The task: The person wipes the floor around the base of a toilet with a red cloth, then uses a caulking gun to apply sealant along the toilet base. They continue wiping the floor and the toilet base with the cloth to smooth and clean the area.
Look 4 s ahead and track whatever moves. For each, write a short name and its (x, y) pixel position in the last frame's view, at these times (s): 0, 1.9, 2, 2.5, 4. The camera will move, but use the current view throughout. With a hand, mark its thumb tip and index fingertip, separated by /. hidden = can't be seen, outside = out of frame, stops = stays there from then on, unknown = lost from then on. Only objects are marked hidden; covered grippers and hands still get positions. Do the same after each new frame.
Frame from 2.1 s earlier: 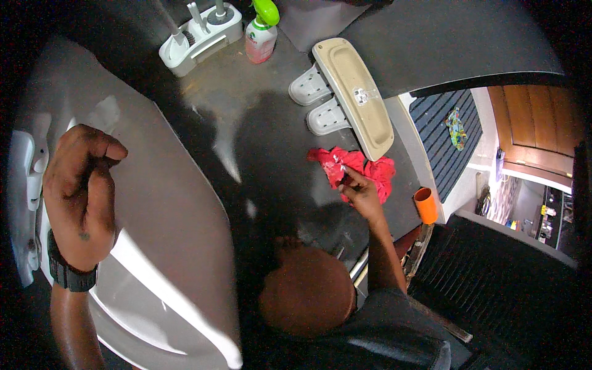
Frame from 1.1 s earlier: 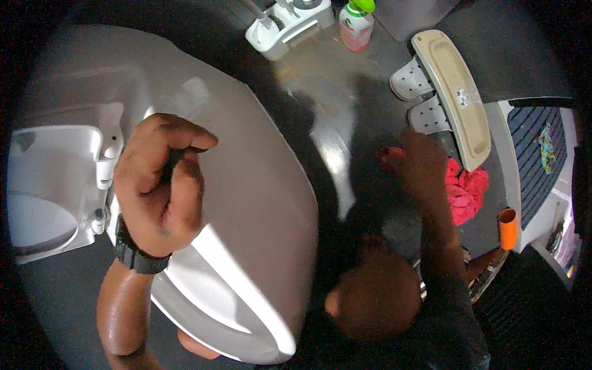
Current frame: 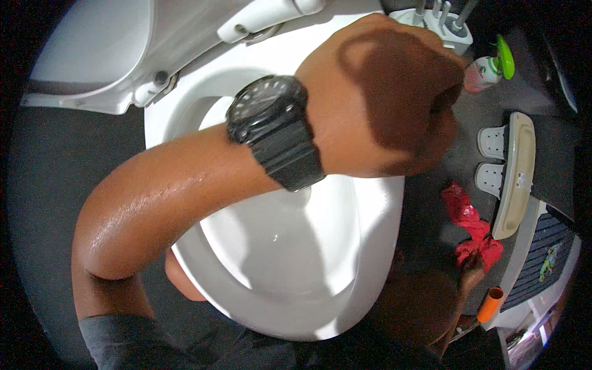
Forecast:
red cloth: (474, 231) (474, 231) (474, 231) (474, 231) (479, 245)
left hand: (434, 111)/(435, 93) (403, 92)/(406, 94) (403, 89)/(406, 92) (395, 86)/(401, 92) (446, 223)/(450, 211)
right hand: (474, 251)/(478, 253) (376, 142)/(361, 109) (376, 146)/(366, 116) (385, 172)/(368, 142) (446, 234)/(463, 214)

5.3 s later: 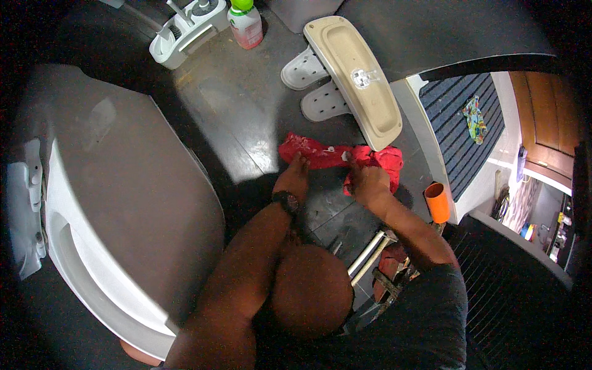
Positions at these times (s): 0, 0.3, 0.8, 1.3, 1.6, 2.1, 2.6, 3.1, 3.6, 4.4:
red cloth: (350, 157) (354, 164) (356, 162) (371, 171) (364, 173) stops
left hand: (302, 178)/(306, 159) (302, 181)/(307, 167) (323, 176)/(322, 166) (324, 110)/(328, 95) (164, 87)/(162, 41) (84, 128)/(88, 88) (98, 132)/(90, 99) (99, 134)/(93, 107) (99, 130)/(95, 103) (96, 117)/(97, 101)
right hand: (350, 186)/(351, 155) (362, 194)/(361, 166) (367, 192)/(369, 186) (388, 199)/(394, 195) (314, 184)/(316, 151) (213, 150)/(190, 134) (213, 150)/(192, 136) (221, 155)/(191, 145) (236, 168)/(235, 159) (325, 209)/(328, 175)

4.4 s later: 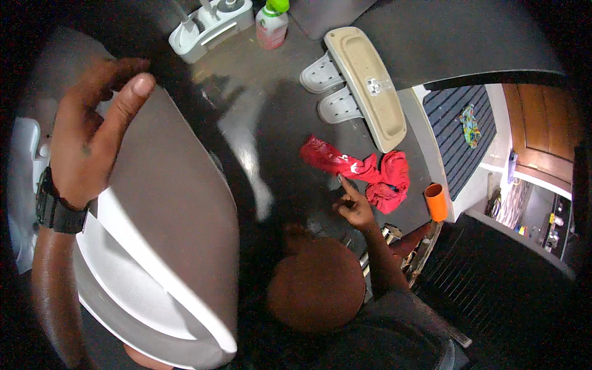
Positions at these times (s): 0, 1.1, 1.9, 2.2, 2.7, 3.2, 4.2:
red cloth: (368, 171) (366, 171) (370, 171) (366, 171) (363, 172) (360, 188) (347, 187)
caulking gun with sealant tube: hidden (372, 255) (372, 255) (372, 255) (372, 255) (332, 268) (506, 212)
left hand: (144, 81)/(138, 70) (302, 176)/(302, 166) (324, 132)/(325, 128) (318, 121)/(314, 117) (358, 180)/(348, 177) (355, 175)/(345, 169) (335, 171)/(328, 156)
right hand: (335, 208)/(337, 175) (320, 190)/(328, 163) (402, 186)/(412, 177) (396, 176)/(404, 172) (362, 196)/(375, 188) (315, 267)/(335, 263) (472, 207)/(496, 174)

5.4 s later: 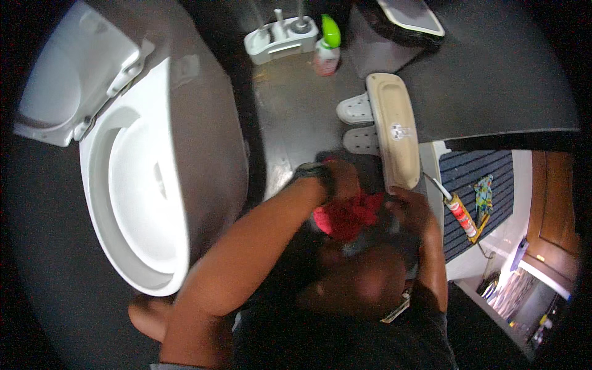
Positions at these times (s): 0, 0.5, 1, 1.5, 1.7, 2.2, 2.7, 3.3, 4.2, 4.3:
red cloth: (346, 213) (332, 192) (330, 209) (313, 219) (316, 221) (317, 224) (337, 201) (315, 208) (334, 213) (334, 213)
left hand: (349, 189)/(345, 181) (305, 187)/(319, 184) (309, 228)/(313, 225) (293, 231)/(297, 227) (298, 234)/(303, 227) (300, 233)/(304, 229) (297, 235)/(301, 230) (280, 218)/(290, 214) (297, 236)/(301, 226) (292, 242)/(294, 238)
right hand: (390, 205)/(391, 189) (320, 208)/(321, 191) (311, 215)/(305, 206) (245, 161)/(242, 132) (246, 162)/(244, 153) (246, 186)/(241, 149) (258, 209)/(247, 180) (330, 210)/(311, 181) (343, 232)/(346, 203) (344, 231)/(346, 203)

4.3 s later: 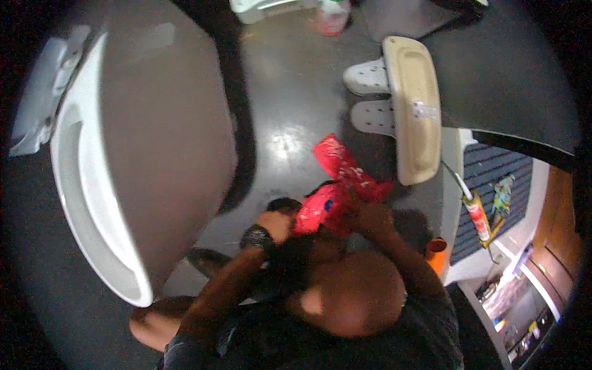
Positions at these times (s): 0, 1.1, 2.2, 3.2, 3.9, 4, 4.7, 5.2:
red cloth: (337, 194) (331, 198) (332, 198) (334, 198) (321, 205) (325, 201) (334, 200) (333, 205)
left hand: (289, 226)/(290, 220) (268, 196)/(270, 198) (278, 202)/(277, 209) (272, 194)/(275, 197) (294, 189)/(304, 194) (290, 184)/(302, 192) (285, 183)/(287, 183) (286, 188)/(287, 188)
right hand: (346, 217)/(351, 185) (378, 214)/(371, 200) (328, 196)/(335, 203) (344, 193)/(341, 194) (314, 215)/(314, 184) (308, 214)/(306, 186) (299, 193)/(303, 191) (295, 203)/(300, 183)

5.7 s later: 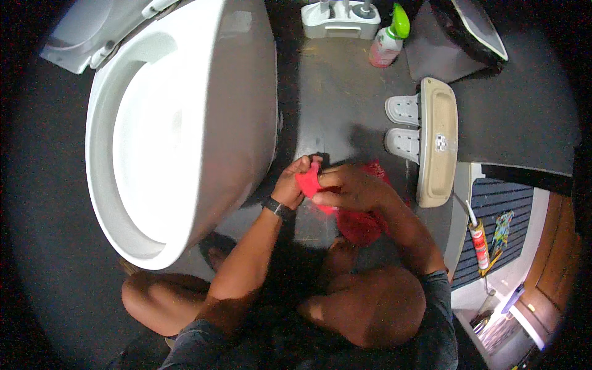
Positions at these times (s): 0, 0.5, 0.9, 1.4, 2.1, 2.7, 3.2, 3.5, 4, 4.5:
red cloth: (352, 213) (345, 192) (343, 181) (331, 165) (328, 162) (325, 164) (329, 170) (330, 155) (324, 157) (323, 167)
left hand: (307, 162)/(318, 162) (314, 166)/(318, 163) (300, 240)/(281, 204) (298, 252)/(279, 211) (303, 253)/(278, 212) (299, 254)/(276, 212) stops
right hand: (321, 206)/(327, 198) (313, 133)/(312, 136) (300, 106)/(299, 101) (289, 82)/(295, 84) (283, 83)/(277, 78) (279, 94)/(278, 95) (293, 117)/(298, 117) (296, 83)/(295, 85) (282, 79)/(280, 73) (279, 96)/(280, 98)

